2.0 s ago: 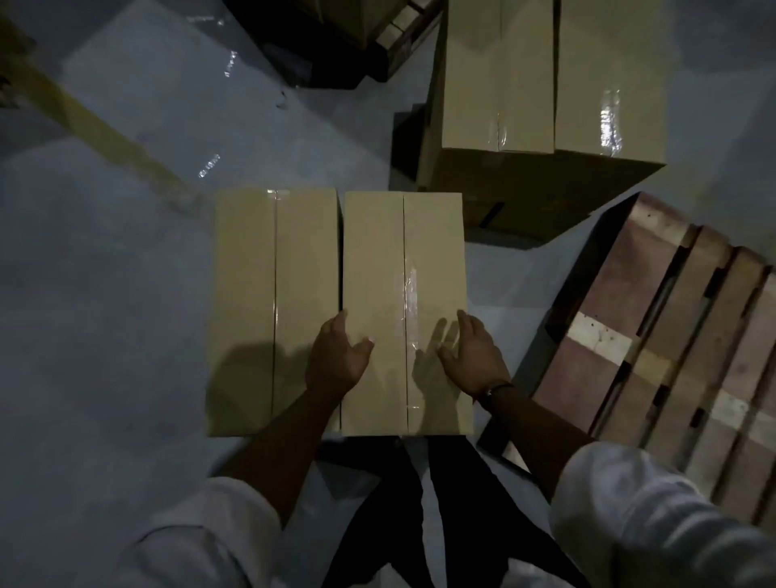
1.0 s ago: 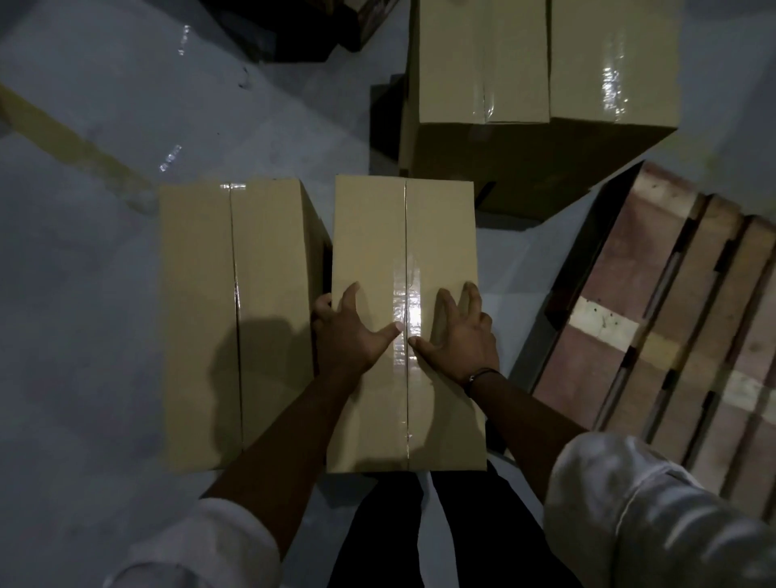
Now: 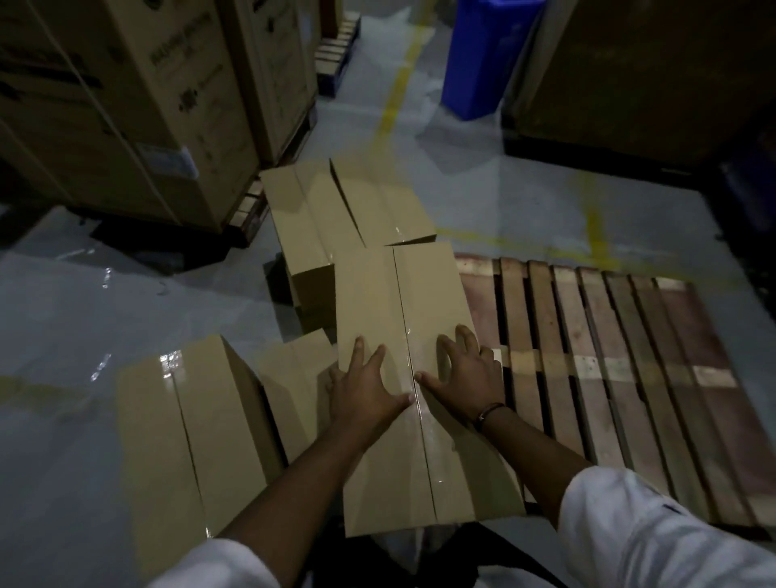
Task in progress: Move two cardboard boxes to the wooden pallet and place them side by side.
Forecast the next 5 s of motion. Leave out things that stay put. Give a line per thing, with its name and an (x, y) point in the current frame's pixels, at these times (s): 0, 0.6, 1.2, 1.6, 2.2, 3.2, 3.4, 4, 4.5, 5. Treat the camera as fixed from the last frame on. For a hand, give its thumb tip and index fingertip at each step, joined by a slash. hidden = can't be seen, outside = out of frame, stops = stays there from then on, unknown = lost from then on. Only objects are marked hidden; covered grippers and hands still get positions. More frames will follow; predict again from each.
taped cardboard box: (412, 373) (550, 385) (597, 357) (557, 276) (516, 210) (510, 250) (506, 262) (519, 244) (513, 246) (507, 236)
left hand: (415, 393)/(380, 342) (552, 415)/(511, 337) (607, 372)/(550, 304) (560, 287)/(519, 245) (513, 223)/(492, 193) (502, 264)/(490, 240) (498, 274)/(487, 253) (508, 236)/(499, 220) (507, 229)/(492, 222) (500, 235)/(492, 215)
right hand: (417, 375)/(441, 340) (556, 395)/(583, 357) (599, 349)/(626, 312) (558, 275)/(583, 247) (519, 221)/(539, 198) (515, 264)/(526, 246) (513, 276)/(522, 257) (518, 239)/(532, 226) (514, 231)/(523, 218) (501, 232)/(515, 221)

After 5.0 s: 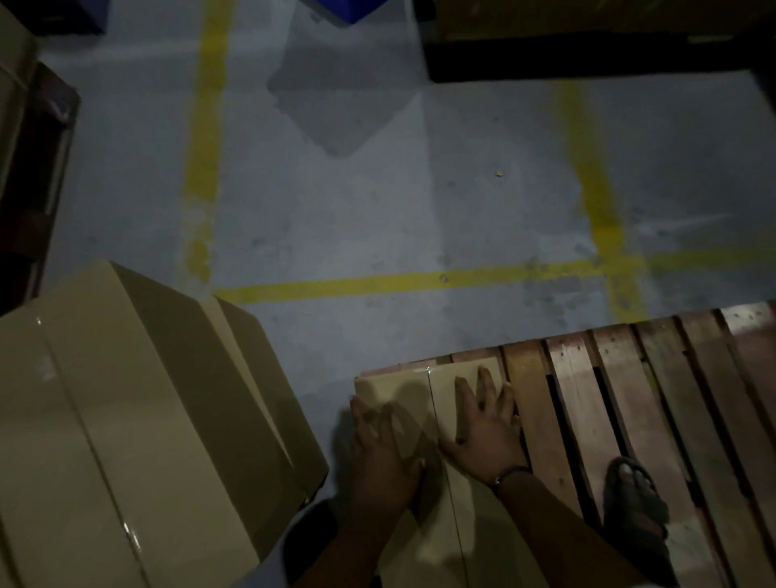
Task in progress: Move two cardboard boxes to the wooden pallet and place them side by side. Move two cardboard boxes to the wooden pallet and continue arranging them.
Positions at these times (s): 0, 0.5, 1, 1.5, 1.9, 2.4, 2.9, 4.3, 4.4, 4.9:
taped cardboard box: (449, 479) (449, 478) (448, 467) (440, 472) (456, 442) (457, 430) (459, 432) (472, 419) stops
left hand: (433, 470)/(404, 409) (425, 431)/(392, 387) (442, 462)/(404, 397) outside/(425, 557) outside outside outside outside outside unknown
right hand: (435, 436)/(462, 376) (440, 419)/(463, 361) (448, 437)/(465, 375) outside/(503, 519) outside outside outside outside outside outside

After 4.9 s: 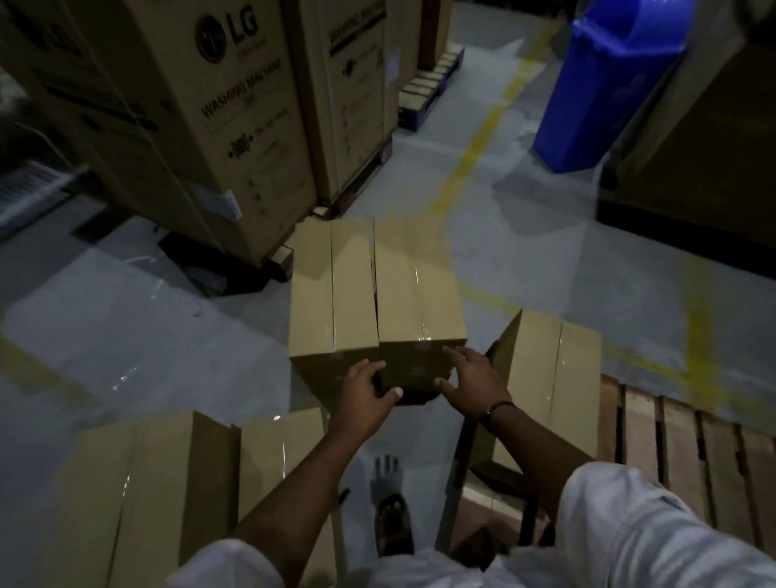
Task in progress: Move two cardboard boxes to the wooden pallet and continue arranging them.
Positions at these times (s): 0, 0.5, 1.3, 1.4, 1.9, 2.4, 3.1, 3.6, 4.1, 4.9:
taped cardboard box: (417, 285) (417, 285) (417, 285) (417, 285) (415, 281) (423, 281) (460, 276) (480, 310) (569, 387) outside
left hand: (398, 386)/(381, 361) (404, 328)/(391, 307) (405, 285)/(391, 275) (405, 279)/(392, 267) (407, 272)/(392, 259) (414, 262)/(403, 256) (461, 270)/(444, 233) (492, 300)/(466, 249) (608, 406)/(572, 324) outside
right hand: (434, 376)/(446, 344) (432, 316)/(444, 288) (434, 275)/(446, 257) (432, 270)/(444, 253) (425, 276)/(433, 252) (431, 273)/(439, 252) (464, 265)/(487, 247) (495, 290)/(528, 272) (598, 374)/(640, 353) outside

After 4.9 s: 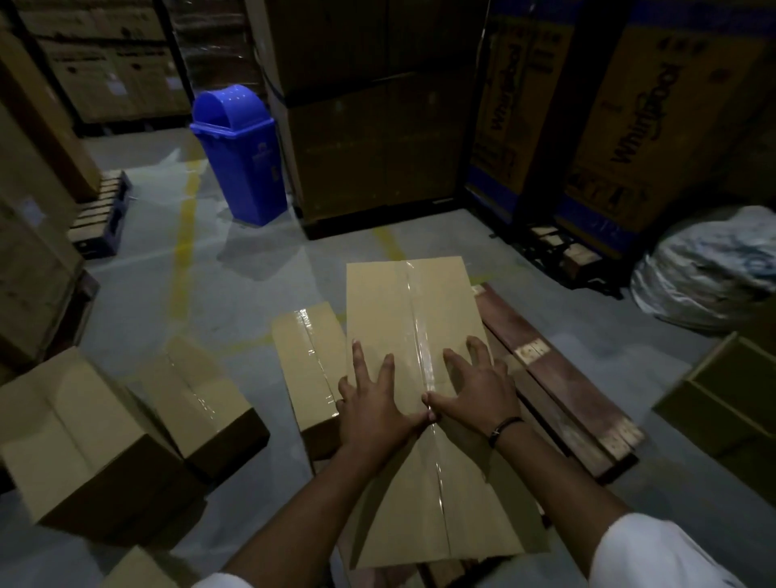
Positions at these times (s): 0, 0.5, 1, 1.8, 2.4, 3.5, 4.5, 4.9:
taped cardboard box: (428, 394) (424, 383) (379, 316) (385, 292) (391, 320) (382, 336) (378, 320) (383, 320)
left hand: (439, 411)/(390, 353) (423, 383)/(376, 340) (373, 316)/(350, 286) (384, 297)/(363, 274) (389, 327)/(373, 308) (376, 353)/(360, 334) (377, 384)/(376, 359) (374, 389)/(372, 373)
right hand: (425, 397)/(446, 350) (420, 373)/(434, 336) (375, 306)/(392, 282) (385, 286)/(393, 272) (397, 315)/(396, 302) (395, 338)/(389, 324) (407, 346)/(414, 331) (425, 358)/(434, 348)

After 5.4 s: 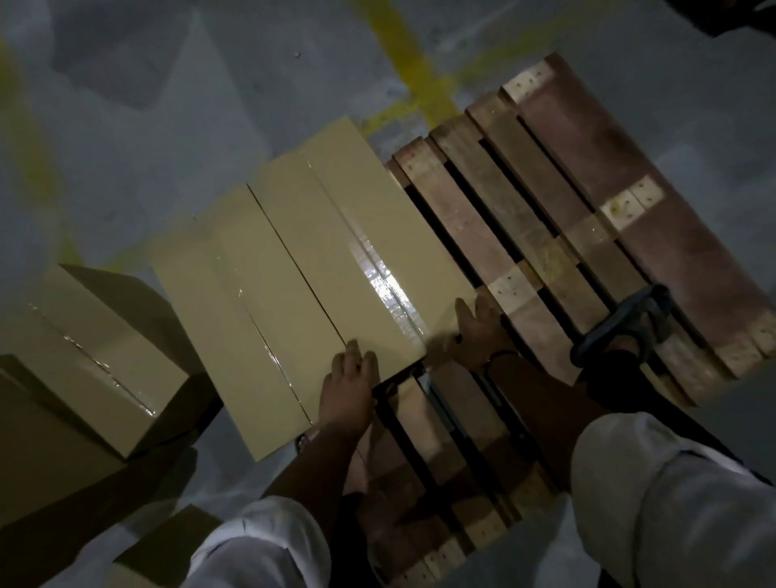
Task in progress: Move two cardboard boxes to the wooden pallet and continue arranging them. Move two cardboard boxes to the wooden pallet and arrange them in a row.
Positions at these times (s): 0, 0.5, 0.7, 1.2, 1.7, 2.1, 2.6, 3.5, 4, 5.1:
left hand: (366, 406)/(366, 361) (371, 402)/(366, 362) (384, 378)/(358, 332) (379, 366)/(339, 300) (363, 356)/(326, 303) (197, 471)/(168, 397) outside outside outside outside
right hand: (448, 346)/(460, 301) (446, 335)/(458, 302) (433, 317)/(444, 277) (401, 285)/(420, 247) (346, 325)/(352, 266) (231, 408)/(244, 326) outside/(95, 515) outside outside outside

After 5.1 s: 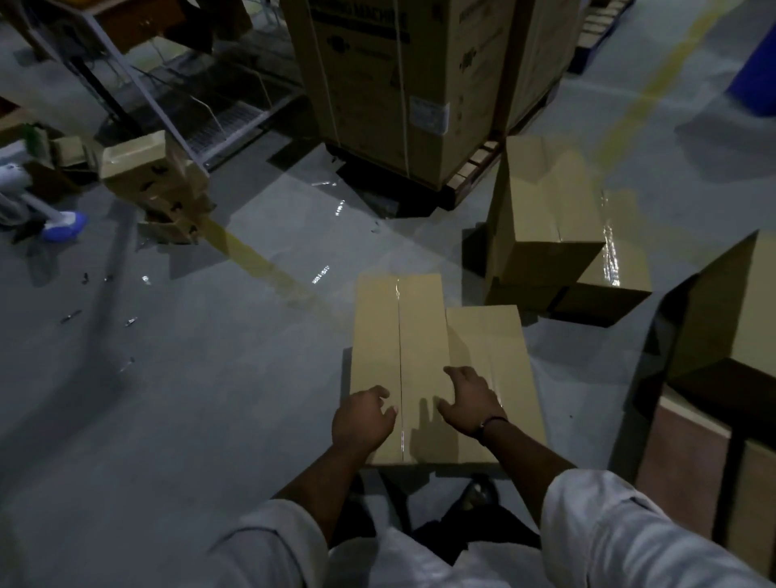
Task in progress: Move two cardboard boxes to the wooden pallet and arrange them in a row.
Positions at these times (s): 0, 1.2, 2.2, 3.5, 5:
taped cardboard box: (400, 364) (398, 355) (738, 557) hidden outside
left hand: (395, 403)/(386, 389) (399, 365)/(381, 336) (768, 558)/(710, 404) unknown
right hand: (437, 401)/(447, 368) (406, 359)/(430, 332) (775, 545)/outside unknown

